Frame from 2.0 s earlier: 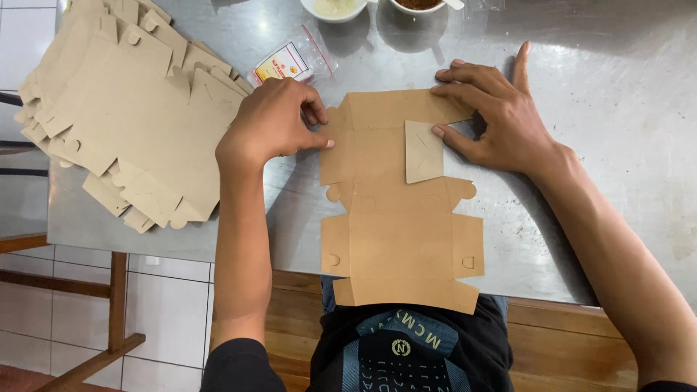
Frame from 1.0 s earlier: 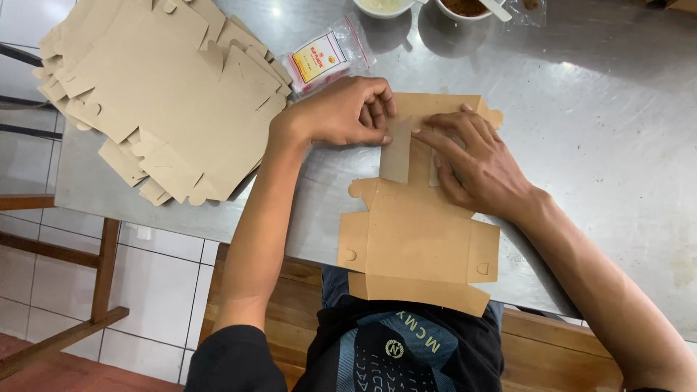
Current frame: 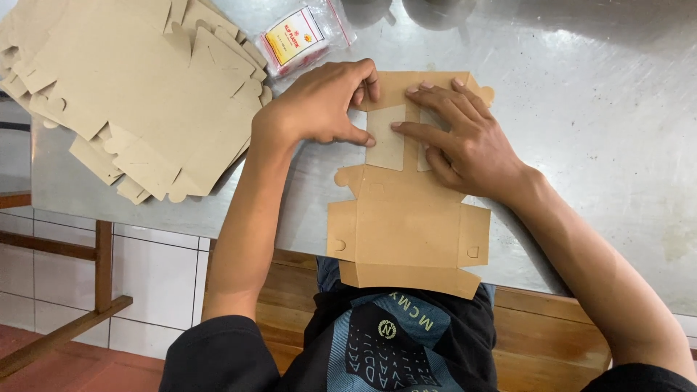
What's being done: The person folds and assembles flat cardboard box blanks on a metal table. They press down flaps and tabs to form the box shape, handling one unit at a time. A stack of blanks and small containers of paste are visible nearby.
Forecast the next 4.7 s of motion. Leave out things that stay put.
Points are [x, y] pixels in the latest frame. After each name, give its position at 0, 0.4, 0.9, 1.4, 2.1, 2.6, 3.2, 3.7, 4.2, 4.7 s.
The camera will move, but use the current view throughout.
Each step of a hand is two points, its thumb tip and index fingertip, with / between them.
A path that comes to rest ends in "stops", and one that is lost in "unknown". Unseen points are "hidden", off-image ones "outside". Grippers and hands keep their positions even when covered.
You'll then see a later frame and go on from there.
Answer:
left hand: [369, 149]/[368, 100] [363, 166]/[374, 105] [369, 126]/[371, 98] [368, 132]/[372, 97] [367, 164]/[376, 104] [371, 128]/[373, 101] [368, 151]/[375, 99] [368, 164]/[377, 100] [373, 131]/[375, 96] [374, 123]/[374, 104]

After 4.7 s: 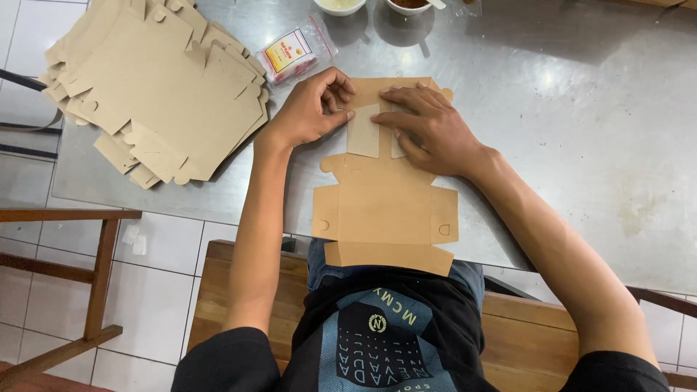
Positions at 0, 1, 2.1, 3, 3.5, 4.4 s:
brown die-cut cardboard box blank: [387, 174] [386, 175] [388, 177] [412, 143] [408, 171] [394, 161]
left hand: [352, 114]/[351, 97] [351, 132]/[355, 103] [373, 131]/[355, 102] [310, 173]/[316, 169] [401, 234]/[418, 239] [415, 203]/[431, 167]
right hand: [397, 130]/[376, 120] [399, 129]/[377, 120] [381, 145]/[396, 101] [489, 77]/[493, 69] [503, 109]/[474, 114] [480, 121]/[468, 136]

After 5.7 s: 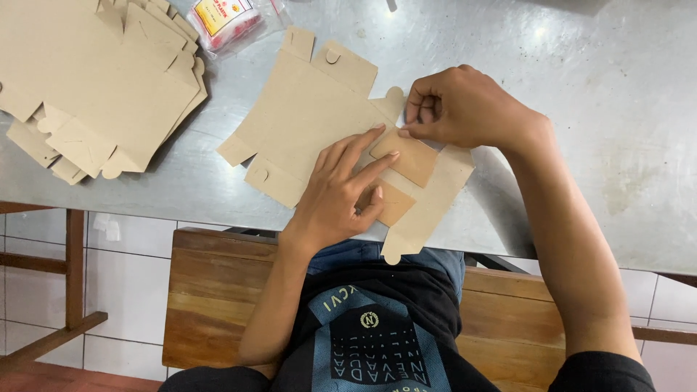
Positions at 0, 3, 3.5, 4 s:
brown die-cut cardboard box blank: [344, 139] [350, 118] [374, 97] [368, 100]
right hand: [409, 133]/[416, 128] [468, 91]/[471, 89] [478, 44]/[481, 51] [476, 32]/[469, 55]

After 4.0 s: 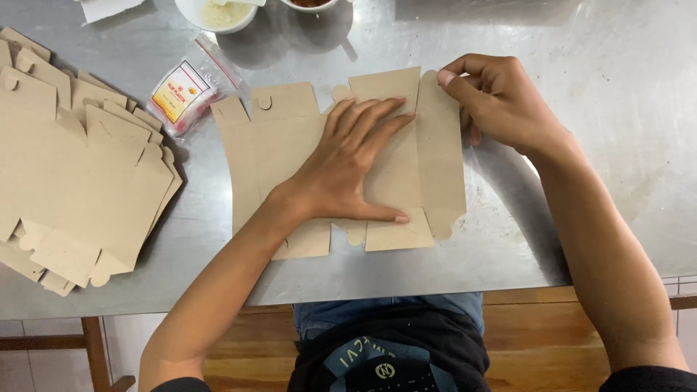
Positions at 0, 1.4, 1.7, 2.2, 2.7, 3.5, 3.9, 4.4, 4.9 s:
brown die-cut cardboard box blank: [343, 163] [329, 162] stops
left hand: [409, 227]/[411, 119] [410, 199]/[407, 104] stops
right hand: [440, 79]/[437, 100] [415, 125]/[420, 56] [413, 146]/[415, 59] [413, 194]/[405, 72] [410, 190]/[398, 78] [416, 126]/[424, 56] [415, 161]/[412, 61] [411, 204]/[398, 79] [408, 162]/[408, 63]

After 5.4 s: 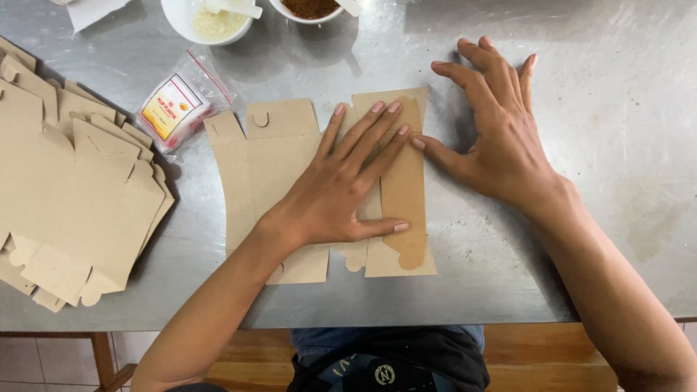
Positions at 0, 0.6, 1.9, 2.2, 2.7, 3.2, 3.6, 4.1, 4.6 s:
left hand: [413, 226]/[412, 129] [413, 227]/[412, 130] [413, 226]/[411, 129] [413, 226]/[411, 131] [413, 227]/[413, 130] [414, 226]/[413, 132] [414, 226]/[412, 130] [413, 226]/[413, 129] [414, 240]/[393, 115]
right hand: [416, 140]/[437, 66] [417, 213]/[422, 83] [412, 137]/[451, 57] [421, 174]/[445, 60] [419, 218]/[411, 105] [414, 216]/[401, 125] [418, 185]/[412, 107] [421, 140]/[427, 81] [387, 178]/[415, 106]

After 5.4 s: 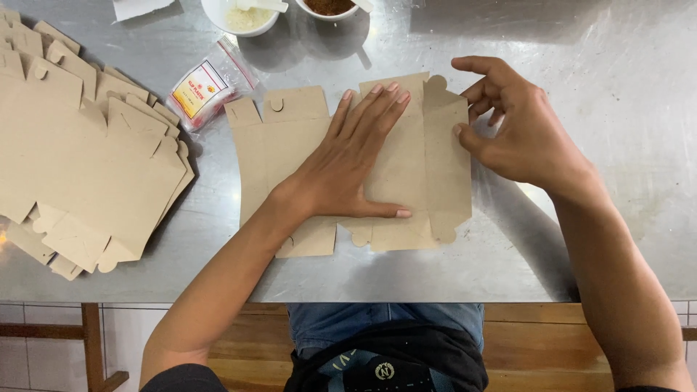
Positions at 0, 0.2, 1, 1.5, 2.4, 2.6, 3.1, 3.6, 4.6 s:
brown die-cut cardboard box blank: [351, 166] [357, 134] [346, 147] [370, 185] [370, 183] [370, 182] [358, 178] [350, 178] [350, 179]
left hand: [412, 215]/[403, 97] [393, 171]/[353, 38] [210, 217]/[200, 125] [405, 194]/[399, 142] [424, 213]/[430, 141] [424, 212]/[431, 139] [425, 208]/[427, 130] [417, 218]/[427, 134] [420, 220]/[427, 135]
right hand: [460, 129]/[454, 66] [482, 92]/[499, 24] [464, 162]/[465, 174] [466, 231]/[445, 227] [503, 156]/[507, 144] [497, 152]/[499, 154] [469, 143]/[453, 141] [449, 151]/[456, 145] [437, 220]/[445, 229]

